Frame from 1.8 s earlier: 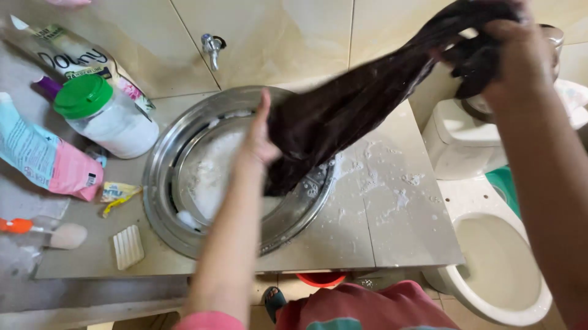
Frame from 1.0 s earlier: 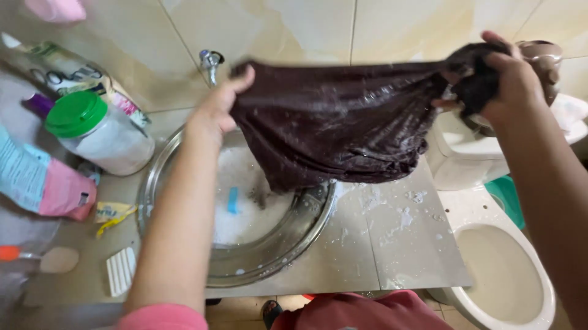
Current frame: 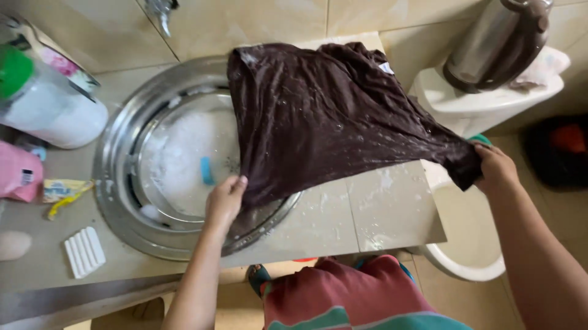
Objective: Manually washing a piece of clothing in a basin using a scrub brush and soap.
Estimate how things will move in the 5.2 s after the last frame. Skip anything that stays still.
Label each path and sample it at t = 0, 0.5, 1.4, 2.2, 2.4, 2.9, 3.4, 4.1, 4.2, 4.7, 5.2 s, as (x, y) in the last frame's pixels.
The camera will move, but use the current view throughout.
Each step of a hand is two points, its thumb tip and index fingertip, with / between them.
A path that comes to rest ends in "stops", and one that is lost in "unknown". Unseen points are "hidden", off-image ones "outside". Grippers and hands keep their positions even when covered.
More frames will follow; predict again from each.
dark brown shirt: (326, 124) (332, 131) (319, 125) (234, 125) (234, 125) (234, 125) (234, 125) (314, 118) (319, 120) (323, 124) (321, 126)
blue scrub brush: (207, 170) (207, 170) (207, 170) (204, 172) (192, 142) (87, 203) (84, 218) (327, 160) (359, 156) (359, 158) (264, 197)
left hand: (246, 179)/(241, 184) (243, 199)/(244, 202) (252, 214)/(245, 202) (196, 200)/(199, 202) (203, 200)/(207, 200) (128, 255)/(89, 265) (133, 244)/(106, 244) (297, 174)/(303, 169) (284, 180)/(272, 166) (265, 200)/(255, 195) (258, 210)/(250, 205)
right hand: (477, 145)/(471, 140) (482, 157)/(478, 150) (420, 131)/(418, 123) (217, 172)/(212, 157) (216, 133)/(210, 108) (127, 207)/(105, 191) (131, 226)/(114, 213) (346, 170)/(341, 148) (364, 165)/(364, 144) (365, 167)/(365, 144) (282, 209)/(278, 185)

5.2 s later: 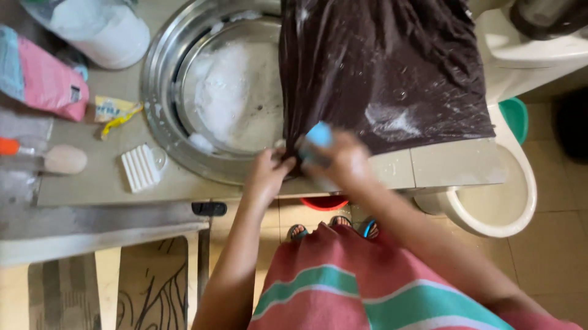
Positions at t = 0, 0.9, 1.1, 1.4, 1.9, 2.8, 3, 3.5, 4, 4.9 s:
dark brown shirt: (381, 69) (362, 75) (369, 72) (367, 74) (366, 74) (391, 79) (394, 72) (377, 102) (374, 97) (401, 84)
blue scrub brush: (317, 140) (399, 80) (289, 156) (293, 128) (288, 170) (502, 90) (506, 108) (427, 129) (413, 107) (472, 73)
left hand: (293, 160)/(284, 155) (283, 180)/(284, 175) (282, 178)/(283, 174) (282, 179)/(283, 174) (275, 181)/(279, 176) (322, 114)/(343, 115) (366, 132)/(357, 142) (271, 158)/(271, 162) (271, 159)/(275, 160) (328, 83)/(358, 94)
right hand: (320, 159)/(320, 133) (379, 109)/(382, 91) (301, 172)/(286, 158) (303, 147)/(294, 130) (299, 178)/(285, 162) (506, 86)/(503, 72) (508, 100)/(513, 88) (429, 150)/(429, 137) (404, 132)/(405, 121) (462, 101)/(448, 86)

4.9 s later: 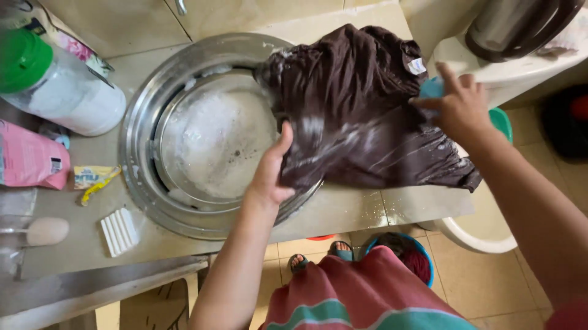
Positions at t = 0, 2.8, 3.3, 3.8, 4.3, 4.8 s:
dark brown shirt: (358, 115) (367, 114) (363, 111) (377, 102) (365, 111) (361, 115)
blue scrub brush: (431, 93) (463, 93) (463, 113) (323, 108) (311, 137) (419, 102)
left hand: (285, 123)/(316, 129) (298, 202)/(294, 199) (298, 203)/(295, 199) (296, 208)/(296, 201) (293, 207)/(293, 200) (315, 177)/(309, 180)
right hand: (431, 116)/(415, 104) (440, 109)/(434, 108) (434, 132)/(436, 124) (321, 137)/(317, 120) (311, 158)/(303, 142) (414, 99)/(418, 81)

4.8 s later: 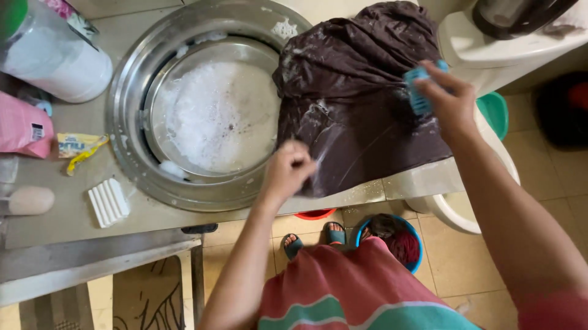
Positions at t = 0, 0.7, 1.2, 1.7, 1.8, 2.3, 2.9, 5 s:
dark brown shirt: (360, 101) (362, 98) (362, 109) (366, 96) (372, 91) (354, 123) (345, 119) (382, 107)
blue scrub brush: (423, 88) (341, 149) (358, 159) (462, 142) (463, 127) (432, 121) (403, 109) (558, 117)
left hand: (309, 166)/(303, 168) (258, 182)/(252, 193) (259, 181)/(255, 195) (325, 130)/(349, 136) (318, 129)/(340, 133) (289, 189)/(289, 180) (266, 186)/(269, 189) (272, 165)/(269, 172)
right hand: (418, 85)/(423, 65) (344, 161)/(345, 152) (375, 171)/(372, 164) (457, 111)/(452, 119) (465, 106)/(462, 111) (412, 147)/(417, 133) (395, 132)/(394, 128) (558, 145)/(547, 140)

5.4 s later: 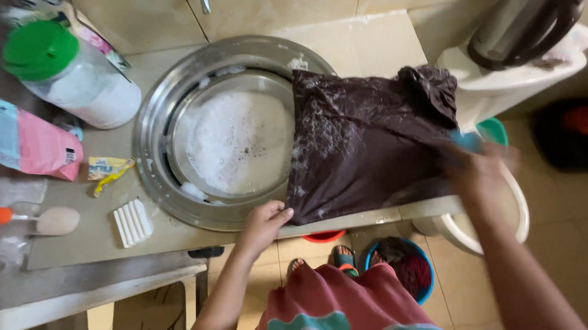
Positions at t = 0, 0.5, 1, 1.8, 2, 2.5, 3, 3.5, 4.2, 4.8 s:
dark brown shirt: (372, 142) (371, 138) (375, 145) (381, 127) (381, 133) (373, 128) (357, 142) (369, 128) (370, 132) (369, 137)
blue scrub brush: (465, 145) (450, 101) (473, 139) (293, 211) (315, 124) (311, 115) (345, 117) (408, 116) (425, 109) (375, 151)
left hand: (291, 212)/(288, 218) (289, 210)/(286, 213) (289, 213)/(286, 219) (287, 220)/(283, 206) (289, 223)/(280, 213) (289, 223)/(282, 217) (287, 223)/(282, 220) (302, 200)/(292, 201) (306, 185)/(297, 189) (294, 181)/(295, 176)
right hand: (445, 164)/(444, 142) (437, 115)/(430, 108) (447, 158)/(445, 142) (310, 214)/(303, 206) (315, 153)/(305, 140) (315, 135)/(303, 122) (339, 135)/(336, 126) (394, 138)/(394, 126) (426, 103)/(426, 87) (362, 171)/(369, 152)

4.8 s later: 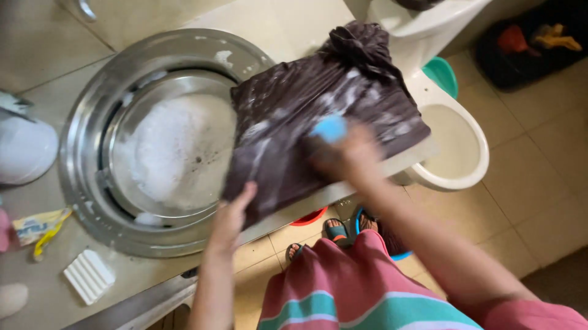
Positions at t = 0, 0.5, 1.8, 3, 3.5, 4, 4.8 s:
dark brown shirt: (317, 119) (306, 131) (299, 107) (324, 114) (315, 112) (322, 109) (319, 117)
blue scrub brush: (327, 132) (390, 95) (393, 67) (472, 108) (327, 115) (324, 157) (293, 76)
left hand: (251, 187)/(253, 179) (233, 191)/(233, 185) (203, 130)/(232, 103) (266, 201)/(267, 207) (259, 211)/(262, 218) (258, 206)/(263, 214) (261, 214)/(267, 212)
right hand: (320, 156)/(321, 135) (388, 118)/(389, 109) (402, 89)/(385, 85) (455, 121)/(465, 109) (342, 125)/(338, 125) (331, 175)/(322, 160) (293, 99)/(290, 100)

